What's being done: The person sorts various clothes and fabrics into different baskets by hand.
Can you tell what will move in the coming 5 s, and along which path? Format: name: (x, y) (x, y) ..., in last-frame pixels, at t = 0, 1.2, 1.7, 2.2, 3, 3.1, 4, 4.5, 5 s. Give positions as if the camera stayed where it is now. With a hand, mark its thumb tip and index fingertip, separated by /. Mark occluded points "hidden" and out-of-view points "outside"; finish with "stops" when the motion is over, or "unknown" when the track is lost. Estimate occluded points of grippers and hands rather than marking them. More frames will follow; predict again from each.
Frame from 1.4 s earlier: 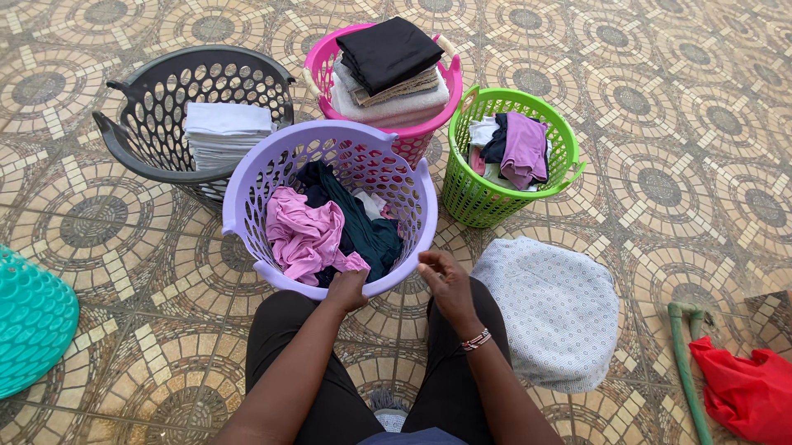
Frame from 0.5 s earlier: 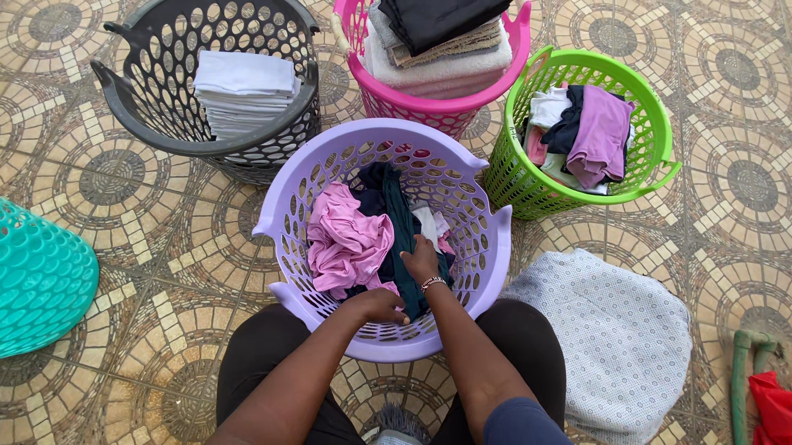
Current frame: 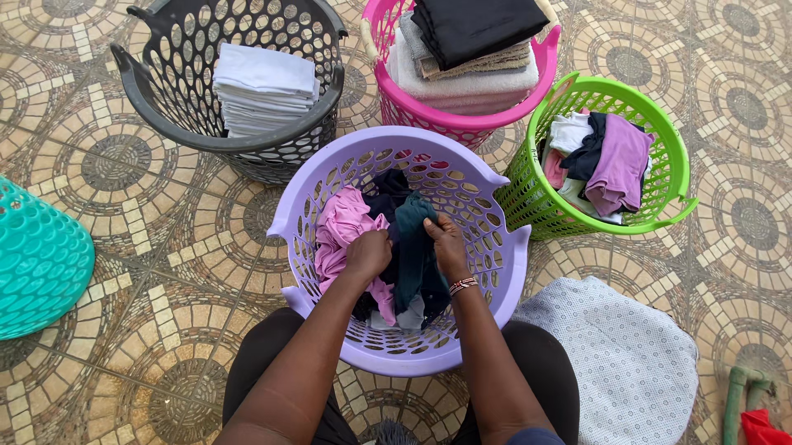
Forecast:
dark green leggings: (412, 245) (420, 225) (434, 207) (426, 238) (445, 249) (448, 248) (418, 259) (441, 205) (445, 200)
stool covered in white patterned cloth: (613, 358) (613, 358) (613, 358) (603, 364) (591, 298) stops
left hand: (391, 244)/(389, 246) (434, 215)/(427, 179) (408, 200)/(410, 195) (408, 201)/(408, 208) (438, 219)/(441, 217) (442, 226)/(445, 222) (432, 221)/(450, 216) (359, 180)/(362, 174) (361, 162)/(372, 158)
right hand: (427, 223)/(423, 219) (426, 206)/(424, 198) (480, 191)/(494, 167) (634, 407)/(681, 432) (589, 340)/(648, 362) (587, 323)/(631, 328) (399, 240)/(386, 220) (537, 181)/(554, 179) (556, 171)/(551, 176)

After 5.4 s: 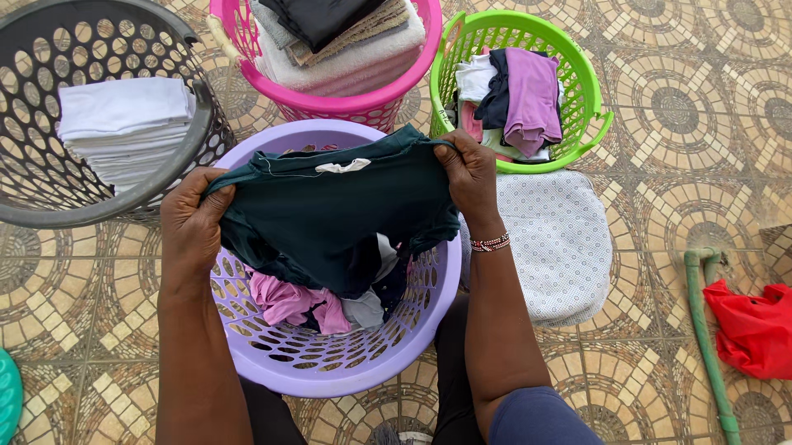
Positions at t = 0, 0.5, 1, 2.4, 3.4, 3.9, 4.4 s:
dark green leggings: (334, 208) (342, 207) (322, 221) (354, 218) (324, 199) (309, 190) (279, 205)
left hand: (230, 177)/(237, 181) (272, 190)/(268, 191) (277, 209)/(271, 194) (346, 215)/(351, 196) (309, 183)/(308, 190) (334, 218)/(293, 143) (253, 188)/(242, 162)
right hand: (438, 141)/(434, 152) (419, 149)/(416, 151) (395, 199)/(403, 181) (357, 209)/(360, 196) (319, 217)/(323, 177) (354, 266)/(311, 173) (347, 239)/(342, 176)

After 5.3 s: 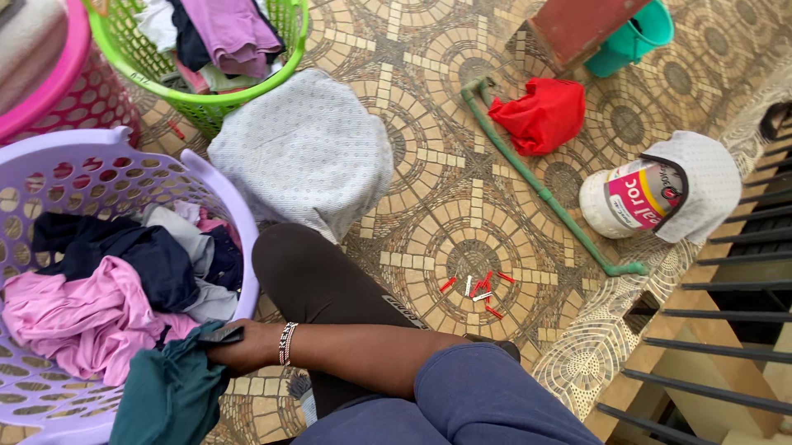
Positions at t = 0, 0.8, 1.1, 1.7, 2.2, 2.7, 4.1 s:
dark green leggings: (171, 389) (160, 392) (153, 394) (178, 360) (243, 341) (280, 294) (278, 167)

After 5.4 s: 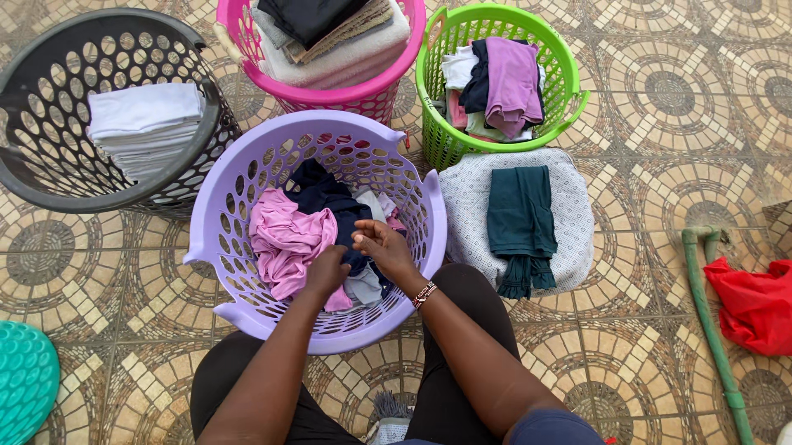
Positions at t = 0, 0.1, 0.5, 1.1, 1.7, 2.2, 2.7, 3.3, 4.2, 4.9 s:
navy blue trousers: (332, 206) (332, 206) (336, 207) (342, 207) (341, 224) (378, 235) (325, 230) (312, 288) (283, 242) (324, 83)
left hand: (348, 268)/(347, 250) (363, 275)/(361, 249) (348, 261)/(350, 255) (340, 208)/(338, 204) (313, 243)/(299, 235) (351, 246)/(348, 235) (253, 241)/(231, 207) (198, 259)/(175, 244) (230, 251)/(204, 236) (297, 214)/(279, 189)
right hand: (355, 237)/(356, 223) (364, 240)/(366, 229) (371, 231)/(369, 224) (350, 242)/(358, 206) (384, 223)/(367, 194) (392, 206)/(391, 199) (378, 209)/(384, 191) (374, 257)/(377, 241) (313, 284)/(300, 181) (289, 109)/(295, 75)

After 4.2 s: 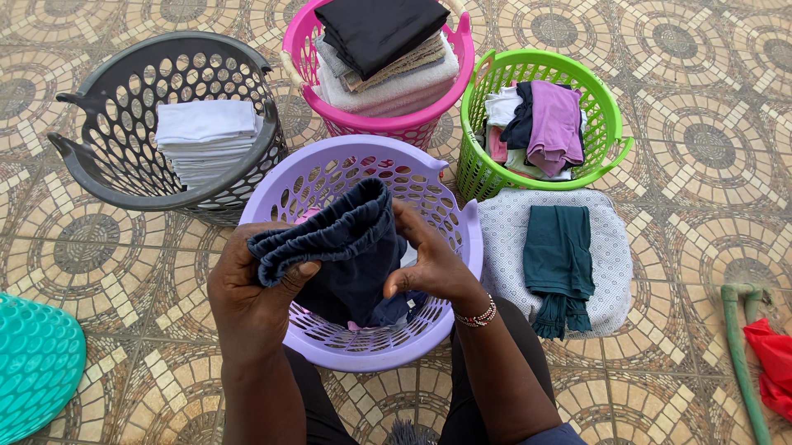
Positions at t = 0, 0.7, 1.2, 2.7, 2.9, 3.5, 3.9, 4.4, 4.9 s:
navy blue trousers: (340, 253) (388, 114) (401, 115) (514, 127) (533, 129) (559, 131) (475, 152) (442, 188) (417, 297)
left hand: (311, 256)/(290, 239) (372, 228)/(355, 203) (371, 220)/(379, 221) (444, 251)/(431, 233) (449, 262)/(449, 258) (403, 247)/(404, 206) (389, 244)/(389, 252) (391, 309)/(376, 313) (395, 303)/(396, 299)
right hand: (379, 296)/(373, 198) (407, 133)/(422, 104) (421, 101)/(435, 80) (511, 123)/(540, 108) (533, 126)/(570, 94) (569, 151)/(607, 127) (486, 157)/(509, 131) (482, 114)/(494, 117) (436, 216)/(452, 216)

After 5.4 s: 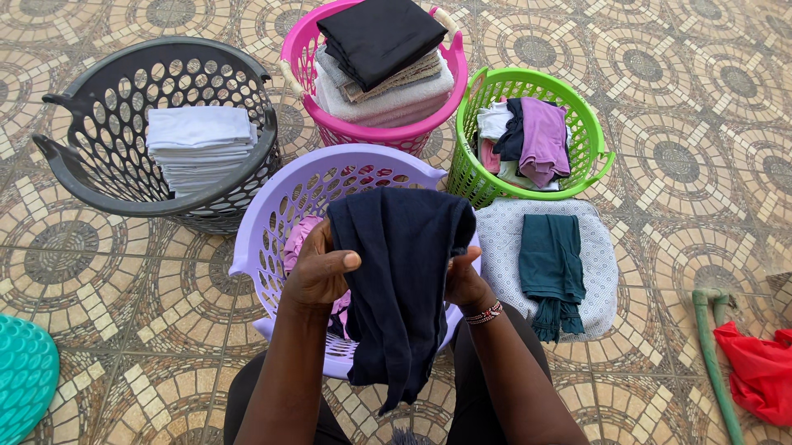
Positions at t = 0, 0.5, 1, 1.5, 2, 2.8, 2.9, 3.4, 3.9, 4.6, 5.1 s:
navy blue trousers: (398, 282) (354, 281) (437, 217) (447, 219) (450, 216) (568, 254) (550, 259) (554, 261) (567, 269) (559, 258) (531, 261)
left hand: (361, 259)/(370, 220) (323, 192)/(331, 182) (398, 241)/(405, 214) (410, 218)/(387, 204) (382, 212)/(371, 197) (505, 325)/(515, 283) (490, 317)/(503, 282) (433, 273)/(444, 250) (417, 274)/(429, 256) (393, 259)/(403, 248) (337, 233)/(343, 221)
right hand: (477, 255)/(416, 261) (373, 289)/(367, 267) (415, 240)/(416, 220) (406, 243)/(408, 231) (415, 239)/(411, 229) (565, 251)/(567, 237) (565, 266)/(571, 254) (591, 272)/(599, 265) (573, 318)/(567, 292) (498, 245)/(519, 220) (367, 274)/(359, 255)

